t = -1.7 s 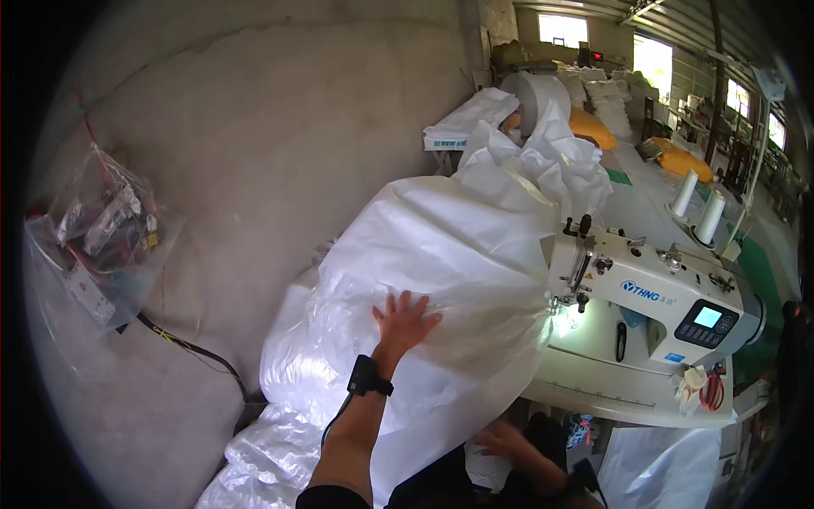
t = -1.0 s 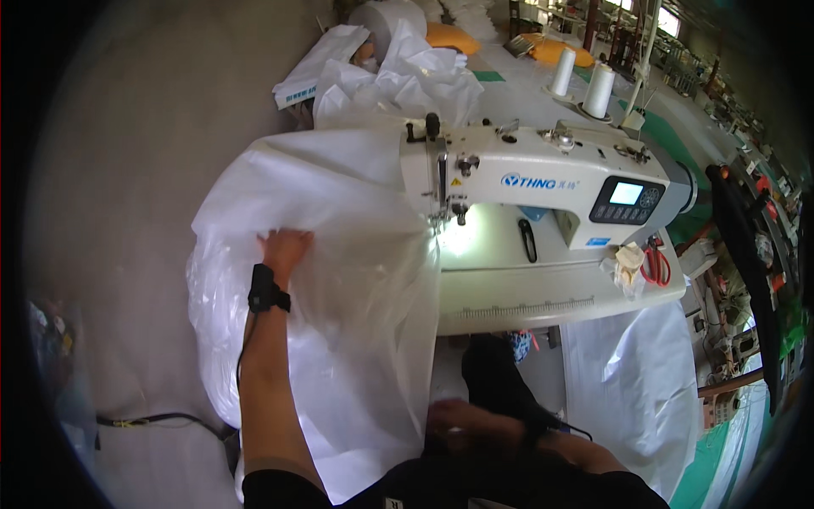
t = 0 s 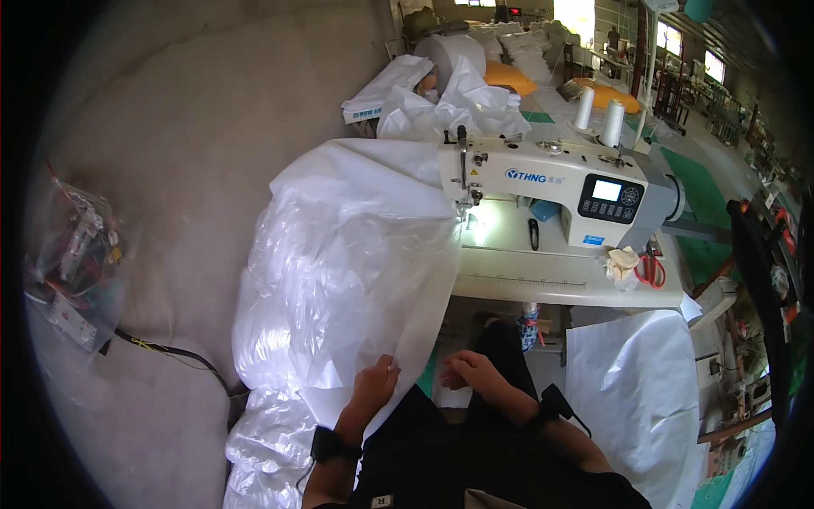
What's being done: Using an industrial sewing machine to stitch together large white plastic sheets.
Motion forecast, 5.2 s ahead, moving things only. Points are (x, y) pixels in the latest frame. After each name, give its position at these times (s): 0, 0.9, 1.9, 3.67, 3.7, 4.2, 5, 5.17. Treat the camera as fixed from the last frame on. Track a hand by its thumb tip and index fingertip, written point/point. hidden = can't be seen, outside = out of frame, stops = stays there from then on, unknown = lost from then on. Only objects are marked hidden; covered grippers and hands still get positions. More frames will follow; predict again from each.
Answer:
large white plastic sheet with translucent layer: (346, 274) (351, 277) (368, 260) (359, 260) (360, 259) (365, 234) (357, 248) (359, 262)
left hand: (402, 374)/(392, 369) (343, 340)/(341, 341) unknown
right hand: (450, 361)/(443, 364) (428, 293)/(423, 298) (433, 350)/(434, 343) (443, 312)/(453, 279) (444, 309)/(454, 277) (456, 267)/(463, 243) (434, 367)/(453, 361) (446, 390)/(467, 387)

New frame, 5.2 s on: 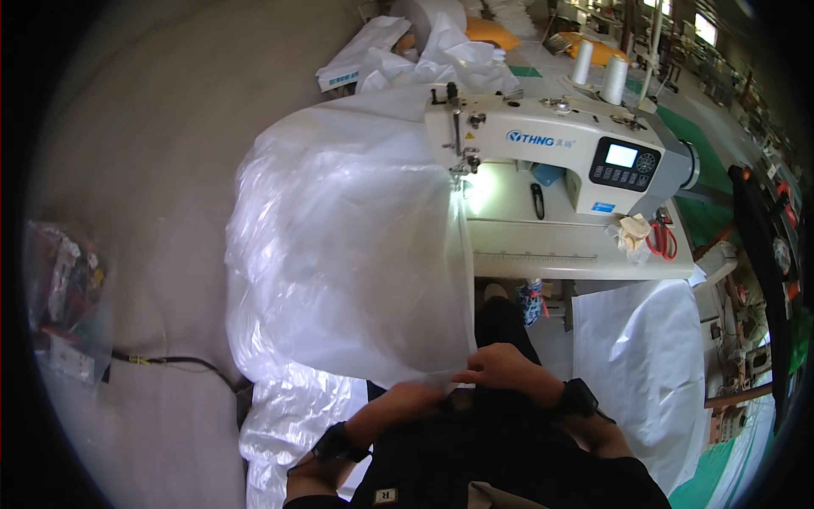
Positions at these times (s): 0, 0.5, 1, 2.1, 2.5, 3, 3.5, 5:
large white plastic sheet with translucent layer: (350, 248) (343, 266) (355, 286) (360, 251) (362, 252) (359, 228) (357, 254) (359, 250)
left hand: (440, 411)/(444, 398) (429, 402)/(430, 392) (193, 437)/(192, 438) (417, 299)/(422, 303) (343, 257)/(328, 238) (342, 215)/(332, 198) (307, 271)/(300, 248) (439, 422)/(443, 412)
right hand: (456, 383)/(477, 375) (472, 376)/(473, 374) (533, 364)/(531, 342) (452, 240)/(433, 245) (505, 403)/(507, 401) (425, 368)/(417, 364) (451, 363)/(443, 354) (477, 370)/(473, 347)

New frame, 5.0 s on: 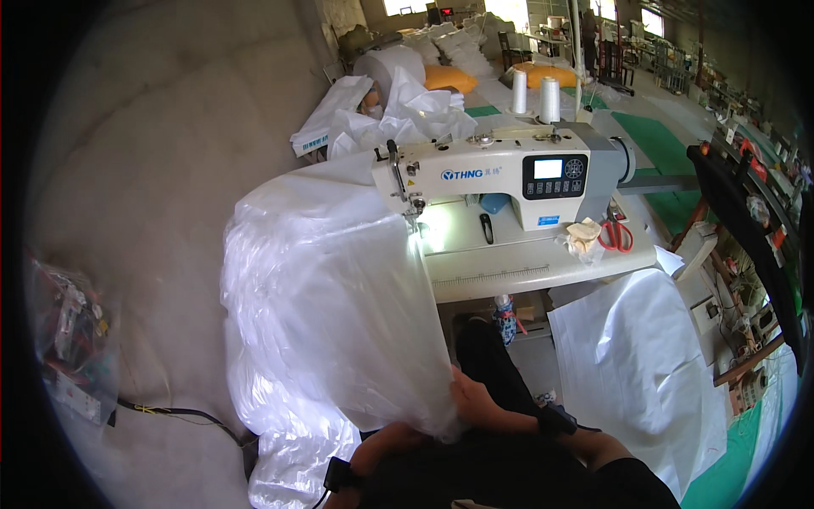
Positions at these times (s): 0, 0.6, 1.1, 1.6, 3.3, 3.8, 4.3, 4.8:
large white plastic sheet with translucent layer: (333, 293) (326, 282) (326, 272) (318, 263) (312, 248) (308, 251) (304, 256) (300, 252)
left hand: (428, 442)/(432, 434) (278, 392)/(284, 378) (256, 354)/(259, 345) (272, 306)/(270, 303) (437, 288)/(432, 285) (324, 274)/(309, 266) (405, 275)/(415, 259) (373, 262)/(366, 245)
right hand: (452, 385)/(446, 366) (434, 386)/(431, 360) (424, 349)/(429, 315) (423, 297)/(426, 283) (422, 255)/(425, 262) (422, 259)/(422, 264) stops

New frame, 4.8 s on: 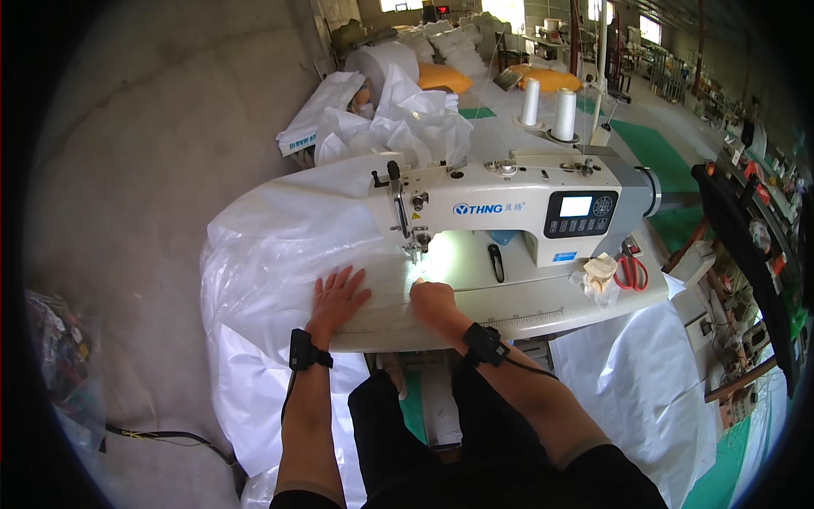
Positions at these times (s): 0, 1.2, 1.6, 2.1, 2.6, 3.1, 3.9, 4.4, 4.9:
left hand: (368, 295)/(360, 274) (403, 272)/(401, 272) (414, 289)/(416, 283) (408, 281)/(408, 274) (410, 280)/(409, 274) (409, 275)/(407, 276) (405, 279)/(405, 269) (409, 285)/(415, 276) (404, 278)/(412, 268)
right hand: (420, 298)/(422, 294) (423, 286)/(425, 284) (426, 274)/(423, 268) (423, 291)/(420, 284) (422, 276)/(427, 277) (421, 278)/(420, 272) (425, 269)/(430, 275) (438, 283)/(425, 276) (434, 281)/(427, 272)

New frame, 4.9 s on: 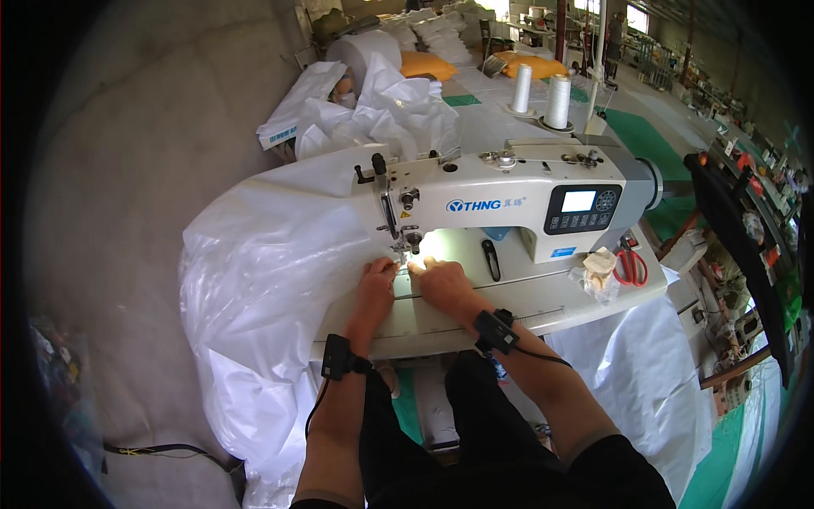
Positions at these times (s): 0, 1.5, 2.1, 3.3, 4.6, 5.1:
large white plastic sheet with translucent layer: (265, 282) (320, 331) (298, 348) (294, 369) (291, 335) (297, 336)
left hand: (393, 277)/(401, 266) (330, 283)/(317, 271) (234, 343)/(229, 335) (419, 367)/(412, 366) (339, 314)/(327, 294) (337, 289)/(322, 272)
right hand: (425, 279)/(417, 269) (522, 413)/(510, 414) (399, 428)/(400, 425) (414, 348)/(413, 350) (410, 300)/(413, 283) (405, 409)/(413, 397)

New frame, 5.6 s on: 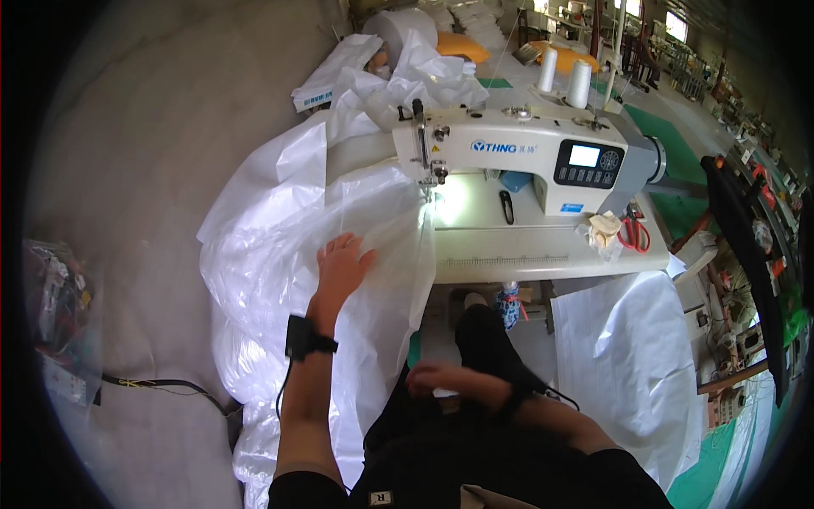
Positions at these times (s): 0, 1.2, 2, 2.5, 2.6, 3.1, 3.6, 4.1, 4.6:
left hand: (377, 261)/(363, 246) (419, 416)/(416, 409) (395, 291)/(393, 282) (432, 301)/(426, 299) (437, 302)/(431, 302) (392, 342)/(383, 336) (352, 305)/(352, 295) (300, 265)/(290, 249) (427, 312)/(422, 311)
right hand: (416, 385)/(408, 386) (406, 363)/(400, 353) (438, 337)/(442, 320) (443, 297)/(441, 298) (445, 296)/(443, 298) (445, 314)/(448, 297) (399, 349)/(390, 352) (448, 380)/(450, 374) (437, 304)/(441, 291)

